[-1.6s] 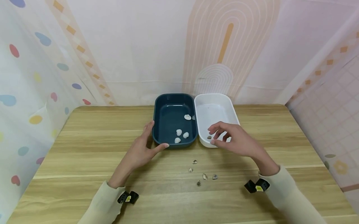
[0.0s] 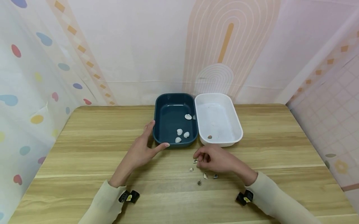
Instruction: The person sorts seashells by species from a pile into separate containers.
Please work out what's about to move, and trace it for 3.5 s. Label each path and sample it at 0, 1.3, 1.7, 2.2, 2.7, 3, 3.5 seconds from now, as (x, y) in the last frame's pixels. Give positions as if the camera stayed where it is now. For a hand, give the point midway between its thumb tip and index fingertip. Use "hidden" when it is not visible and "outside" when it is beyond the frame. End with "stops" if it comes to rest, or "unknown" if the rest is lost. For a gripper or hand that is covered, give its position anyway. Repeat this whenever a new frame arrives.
small striped conch shell: (195, 161) (196, 164) (199, 158) (203, 148) (207, 139) (209, 134) hidden
right hand: (188, 161) (189, 163) (192, 158) (196, 148) (200, 140) (202, 136) unknown

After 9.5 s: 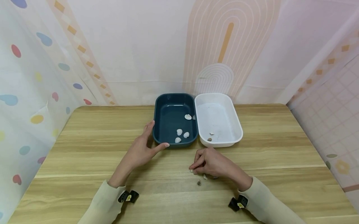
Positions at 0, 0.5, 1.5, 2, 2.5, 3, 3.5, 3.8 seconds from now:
small cream conch shell: (191, 170) (192, 172) (192, 171) (195, 166) (201, 156) (211, 144) (218, 134) hidden
right hand: (183, 170) (185, 171) (185, 170) (188, 166) (194, 157) (204, 144) (211, 136) unknown

